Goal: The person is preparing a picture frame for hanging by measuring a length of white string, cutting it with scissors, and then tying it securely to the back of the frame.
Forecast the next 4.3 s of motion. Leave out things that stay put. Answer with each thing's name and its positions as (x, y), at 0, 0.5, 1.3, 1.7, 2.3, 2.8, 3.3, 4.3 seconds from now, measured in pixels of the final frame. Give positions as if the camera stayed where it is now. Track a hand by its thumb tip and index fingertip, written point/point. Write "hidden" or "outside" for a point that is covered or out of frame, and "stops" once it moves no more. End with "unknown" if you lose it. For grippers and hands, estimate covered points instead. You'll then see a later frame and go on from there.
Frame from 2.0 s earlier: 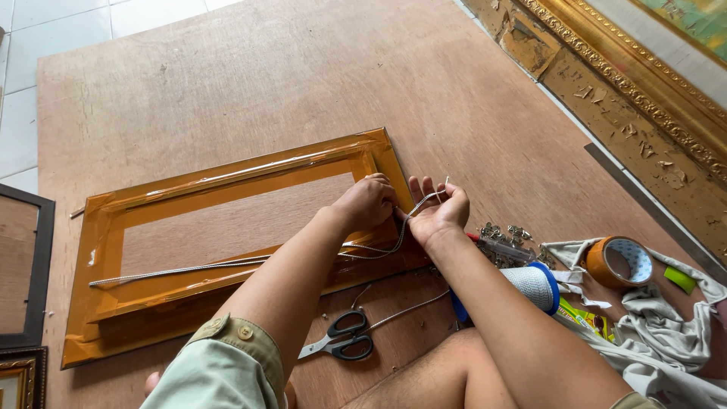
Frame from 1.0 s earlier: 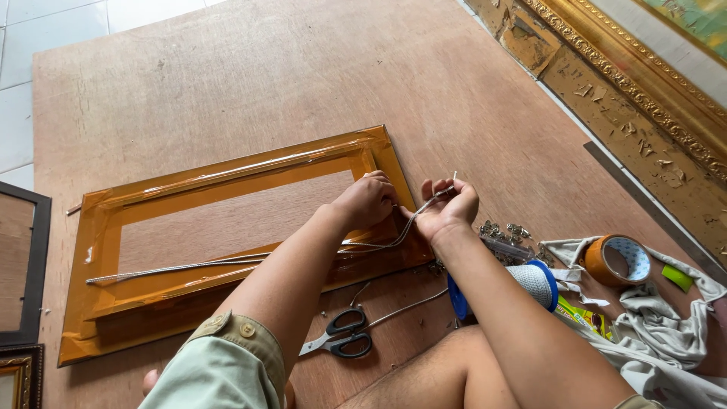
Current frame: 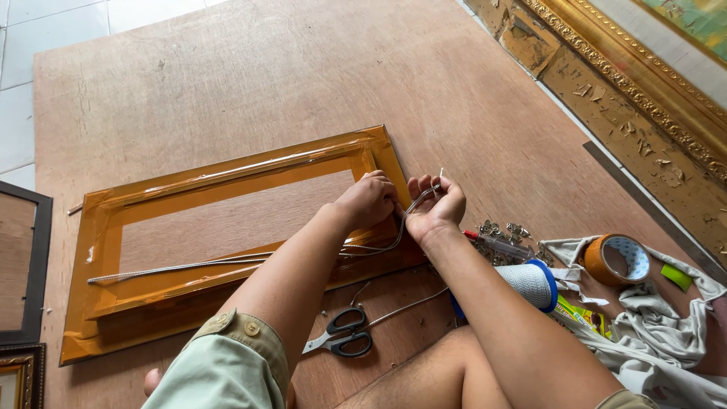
left hand: (390, 205)/(393, 205) (399, 210)/(390, 197) (388, 199)/(390, 195) (387, 195)/(391, 190) (392, 199)/(390, 188) (390, 198)/(389, 190) stops
right hand: (442, 178)/(442, 182) (454, 171)/(452, 174) (398, 215)/(403, 214) (407, 213)/(405, 218) (407, 210)/(404, 216) (407, 209)/(405, 216) (406, 211)/(404, 217) (402, 216)/(402, 219)

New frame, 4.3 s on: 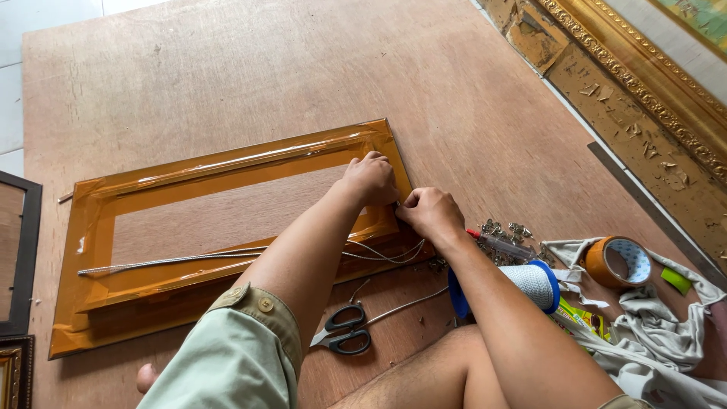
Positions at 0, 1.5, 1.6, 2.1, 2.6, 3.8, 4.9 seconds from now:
length of white string: (248, 251) (245, 254) (244, 254) (247, 254) (245, 256) (240, 256) (234, 259)
left hand: (390, 192)/(390, 191) (390, 194)/(390, 191) (391, 195)/(390, 192) (394, 191)/(390, 187) (393, 185)/(397, 187) (401, 176)/(400, 181) (394, 179)/(396, 184)

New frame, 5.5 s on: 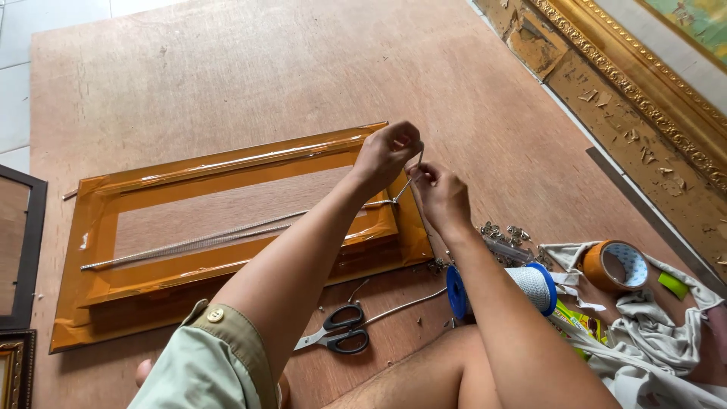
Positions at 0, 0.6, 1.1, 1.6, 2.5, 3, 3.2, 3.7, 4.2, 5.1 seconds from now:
left hand: (422, 146)/(421, 141) (394, 160)/(389, 154) (380, 157)/(398, 148) (403, 184)/(406, 183) (408, 190)/(406, 184) (405, 185)/(404, 186) (406, 181)/(406, 177) (406, 188)/(403, 186) (408, 186)/(405, 184) (404, 174)/(400, 174)
right hand: (415, 171)/(412, 170) (432, 182)/(426, 171) (418, 156)/(409, 158) (427, 148)/(427, 139) (415, 203)/(414, 200) (413, 198)/(411, 202) (417, 197)/(414, 201) (413, 193)/(412, 199) (410, 198)/(408, 203) (407, 208)/(409, 204)

